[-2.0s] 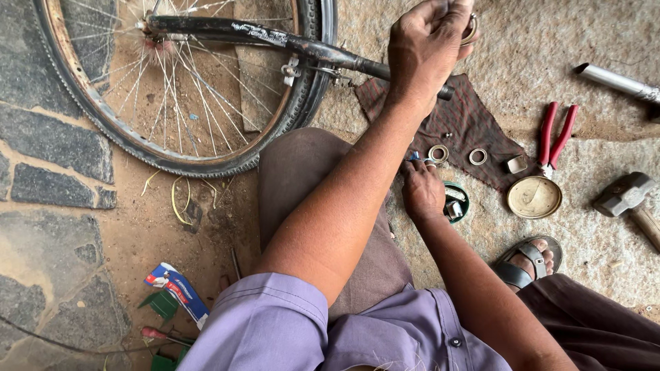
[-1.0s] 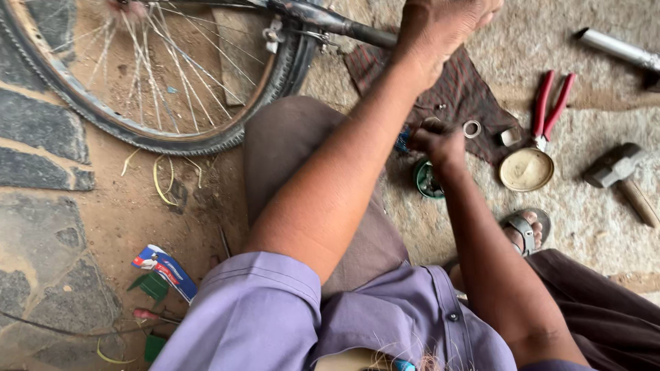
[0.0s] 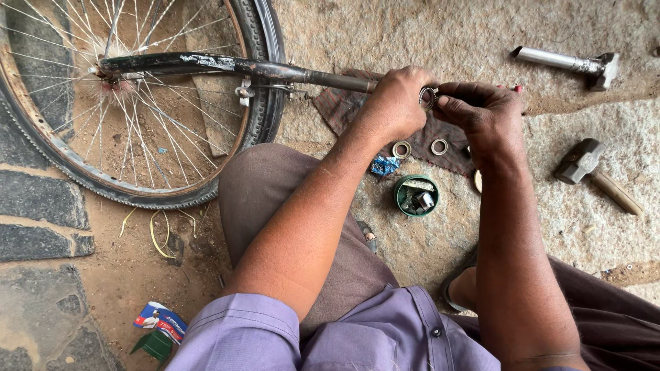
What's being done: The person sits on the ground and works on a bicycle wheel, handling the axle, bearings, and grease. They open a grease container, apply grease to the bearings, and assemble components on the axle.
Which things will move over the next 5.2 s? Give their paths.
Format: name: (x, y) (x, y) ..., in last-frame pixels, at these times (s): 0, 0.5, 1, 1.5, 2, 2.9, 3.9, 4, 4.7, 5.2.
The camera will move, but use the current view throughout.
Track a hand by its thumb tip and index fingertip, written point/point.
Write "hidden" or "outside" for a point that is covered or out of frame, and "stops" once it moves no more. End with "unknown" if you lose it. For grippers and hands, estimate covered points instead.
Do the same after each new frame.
metal bearing cup with ball bearings: (427, 98) (429, 100) (431, 99) (429, 98) (428, 101) (429, 93) (424, 79) (426, 85) (430, 90) (435, 87)
left hand: (415, 110)/(430, 84) (427, 110)/(434, 86) (432, 108)/(437, 84) (424, 108)/(434, 84) (426, 108)/(436, 84) (429, 108)/(436, 75) (424, 92)/(426, 63) (422, 96)/(430, 68) (423, 99)/(431, 76) (436, 104)/(439, 73)
right hand: (440, 101)/(442, 88) (445, 98)/(447, 90) (448, 97)/(450, 91) (448, 97)/(450, 89) (450, 99)/(452, 91) (449, 94)/(450, 87) (467, 87)/(456, 78) (460, 98)/(452, 79) (444, 94)/(447, 80) (454, 87)/(459, 77)

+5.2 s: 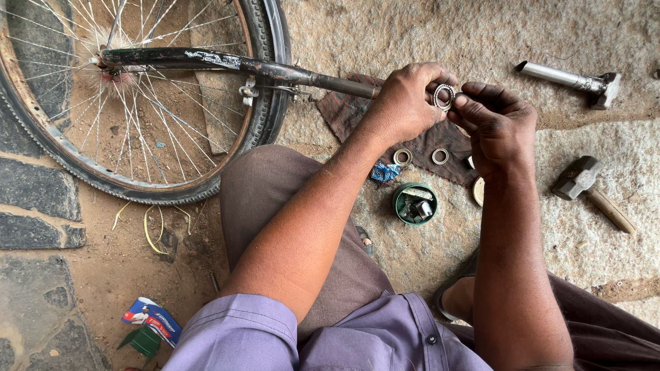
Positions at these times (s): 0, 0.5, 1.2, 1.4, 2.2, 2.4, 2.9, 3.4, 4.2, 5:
metal bearing cup with ball bearings: (443, 97) (431, 61) (429, 74) (426, 76) (427, 82) (427, 84) (440, 86) (439, 97) stops
left hand: (444, 114)/(448, 84) (448, 81)/(435, 49) (437, 48)/(430, 56) (423, 41)/(430, 59) (443, 58)/(431, 62) (446, 60)/(434, 60) (444, 104)/(448, 66) (438, 111)/(446, 80) (440, 113)/(448, 86) (440, 111)/(445, 77)
right hand: (464, 99)/(468, 89) (454, 106)/(455, 97) (381, 185)/(373, 170) (379, 183)/(375, 169) (379, 169)/(377, 162) (406, 143)/(405, 138) (472, 92)/(475, 84) (456, 102)/(459, 89) stops

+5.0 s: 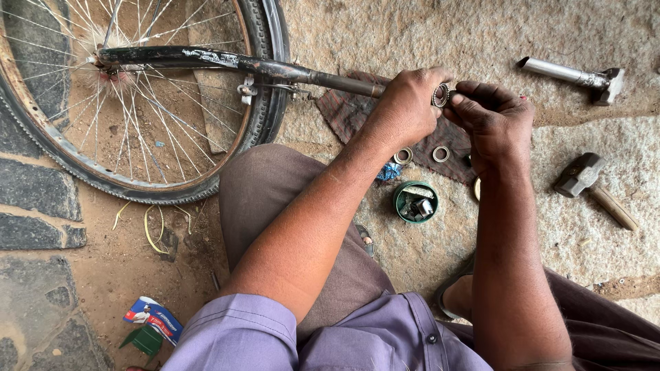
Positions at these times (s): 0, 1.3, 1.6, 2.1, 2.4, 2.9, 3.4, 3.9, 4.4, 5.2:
metal bearing cup with ball bearings: (440, 96) (448, 89) (449, 88) (449, 89) (451, 87) (452, 90) (446, 72) (441, 70) (435, 75) (428, 78)
left hand: (442, 112)/(447, 77) (450, 105)/(453, 71) (450, 103)/(455, 69) (449, 103)/(453, 70) (453, 102)/(458, 69) (452, 107)/(459, 71) (459, 76)/(449, 53) (452, 72)/(447, 52) (440, 58)/(438, 57) (427, 54)/(434, 57)
right hand: (458, 98)/(461, 88) (465, 95)/(470, 84) (468, 94)/(473, 85) (469, 94)/(474, 84) (472, 93)/(477, 83) (476, 91)/(477, 83) (437, 139)/(432, 130) (458, 115)/(450, 110) (419, 137)/(415, 142) (390, 154)/(384, 171)

